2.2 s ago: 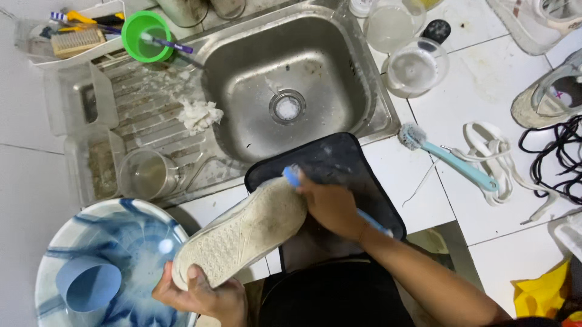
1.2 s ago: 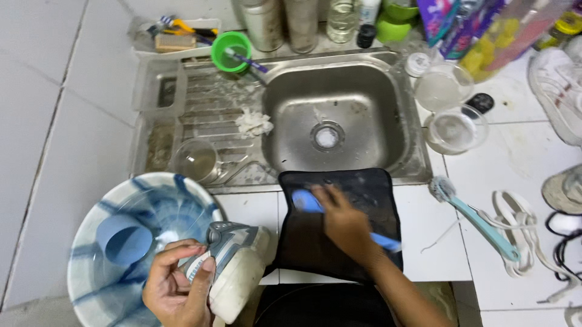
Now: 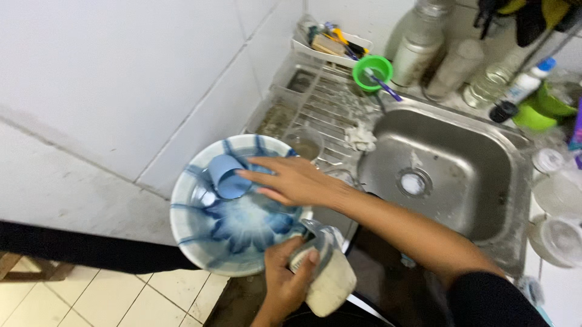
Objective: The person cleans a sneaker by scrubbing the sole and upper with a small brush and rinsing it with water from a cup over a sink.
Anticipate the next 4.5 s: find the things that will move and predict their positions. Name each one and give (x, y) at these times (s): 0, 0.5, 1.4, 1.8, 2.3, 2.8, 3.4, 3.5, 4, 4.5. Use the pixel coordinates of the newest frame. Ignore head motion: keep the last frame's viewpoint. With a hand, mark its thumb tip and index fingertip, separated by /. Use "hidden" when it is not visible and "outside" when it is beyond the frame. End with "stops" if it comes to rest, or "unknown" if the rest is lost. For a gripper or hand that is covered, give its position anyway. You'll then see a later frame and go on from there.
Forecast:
blue-grey canvas sneaker with white sole: (324, 268) (331, 266) (487, 165) (479, 151) (488, 165) (498, 147) (450, 135) (451, 135) (433, 118) (430, 132)
light blue plastic cup: (229, 176) (278, 172) outside outside (578, 81) outside (572, 97) outside outside (566, 126)
left hand: (315, 251)/(302, 268) (320, 236)/(317, 247) (537, 123)/(521, 122) (502, 79)/(495, 88) (498, 89)/(496, 101) (490, 81)/(490, 85) (434, 68)/(437, 70) (431, 70)/(437, 71) (413, 74)/(421, 75) (396, 83)/(408, 84)
right hand: (264, 189)/(244, 174) (298, 164)/(276, 149) outside outside outside outside outside outside outside (554, 111)/(549, 130)

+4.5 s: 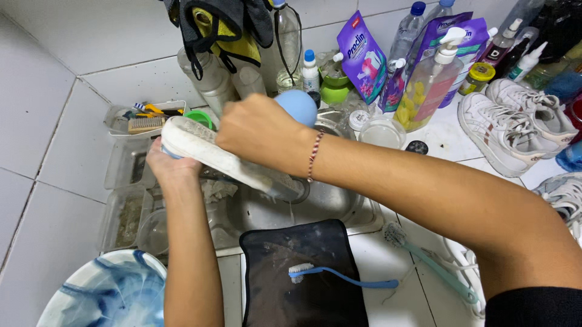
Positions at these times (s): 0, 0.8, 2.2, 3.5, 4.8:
blue-grey canvas sneaker with white sole: (227, 162) (232, 186) (244, 253) (280, 265) (285, 264)
blue long-handled small brush: (344, 276) (344, 276) (344, 276) (432, 183) (418, 136)
light blue plastic cup: (293, 111) (263, 84) hidden (90, 317) (90, 317)
left hand: (165, 146)/(175, 141) (172, 145)/(188, 134) (283, 269)/(282, 277) outside (268, 297)/(269, 296)
right hand: (238, 127)/(243, 143) (188, 108)/(198, 127) outside (400, 180)/(399, 179) (378, 140)/(386, 136)

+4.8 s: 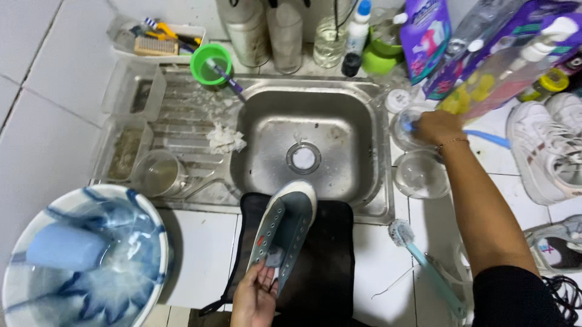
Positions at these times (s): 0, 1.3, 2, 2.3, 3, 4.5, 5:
blue-grey canvas sneaker with white sole: (285, 233) (278, 232) (270, 239) (279, 235) stops
blue long-handled small brush: (457, 133) (468, 132) (327, 177) (331, 164) (315, 150) (313, 183) (317, 183)
left hand: (261, 262)/(262, 260) (256, 214)/(278, 207) (240, 207)/(283, 190) (241, 209)/(287, 194) (241, 202)/(287, 193) (240, 212)/(291, 196) (237, 206)/(291, 195)
right hand: (415, 128)/(423, 126) (423, 121)/(428, 124) (291, 182)/(312, 192) (293, 180)/(314, 187) (284, 169)/(304, 172) (292, 188)/(309, 195) (297, 196)/(318, 196)

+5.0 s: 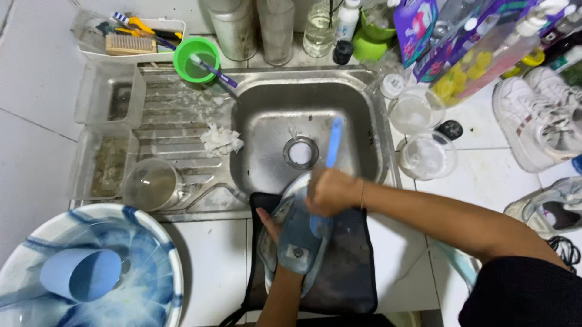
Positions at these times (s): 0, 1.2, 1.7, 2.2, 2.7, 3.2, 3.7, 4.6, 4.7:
blue long-handled small brush: (327, 174) (371, 130) (379, 174) (360, 161) (348, 184) (338, 138) (310, 185) (325, 161) (332, 152)
left hand: (251, 208)/(304, 189) (266, 200)/(307, 181) (263, 201)/(301, 182) (260, 209)/(306, 183) (264, 210)/(300, 192) (261, 203)/(299, 189) (256, 218)/(293, 189) (256, 208)/(305, 185) (257, 205)/(304, 185)
right hand: (310, 191)/(330, 188) (329, 136)/(344, 147) (333, 186)/(333, 178) (328, 194)/(320, 195) (322, 214)/(328, 212) (300, 158)/(321, 160) (284, 202)/(302, 204) (296, 188)/(315, 189) (298, 185)/(315, 186)

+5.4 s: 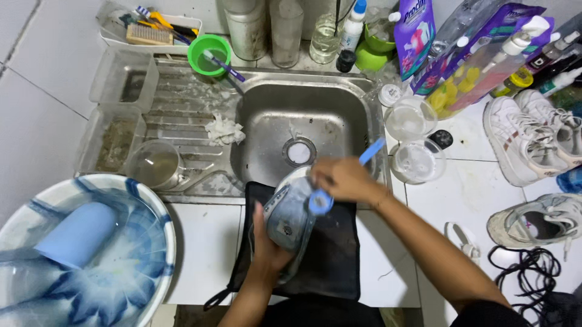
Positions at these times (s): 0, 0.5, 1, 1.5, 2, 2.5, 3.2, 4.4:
blue long-handled small brush: (347, 175) (362, 216) (358, 220) (358, 224) (355, 148) (314, 172) (338, 130) (329, 163)
left hand: (259, 205)/(292, 200) (278, 205)/(296, 194) (307, 220)/(307, 226) (314, 201)/(295, 205) (294, 208)/(297, 201) (289, 203)/(296, 197) (288, 204)/(299, 195) (285, 205)/(293, 194)
right hand: (321, 182)/(318, 181) (336, 216)/(322, 211) (334, 221)/(325, 214) (330, 223)/(326, 220) (317, 158)/(337, 170) (295, 183)/(313, 191) (307, 149)/(323, 158) (306, 167)/(318, 175)

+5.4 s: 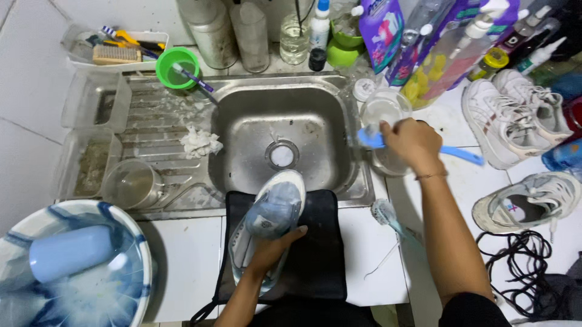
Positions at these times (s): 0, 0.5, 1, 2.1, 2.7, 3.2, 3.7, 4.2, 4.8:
blue-grey canvas sneaker with white sole: (270, 225) (261, 223) (258, 226) (282, 238) (289, 241) (291, 244) (263, 226) stops
blue long-handled small brush: (420, 145) (422, 117) (406, 117) (439, 132) (343, 156) (327, 180) (343, 202) (322, 207) (320, 260)
left hand: (306, 230)/(292, 213) (264, 220)/(264, 216) (251, 203)/(264, 204) (263, 205)/(294, 208) (277, 209)/(295, 209) (271, 214)/(289, 218) (244, 200)/(271, 198) (258, 204)/(275, 202) (254, 204)/(270, 210)
right hand: (380, 122)/(394, 141) (388, 115)/(396, 112) (399, 107)/(394, 100) (393, 128)/(407, 137) (297, 193)/(322, 199) (293, 205)/(315, 209) (302, 184)/(300, 168) (288, 204)/(285, 178) (274, 247)/(270, 220)

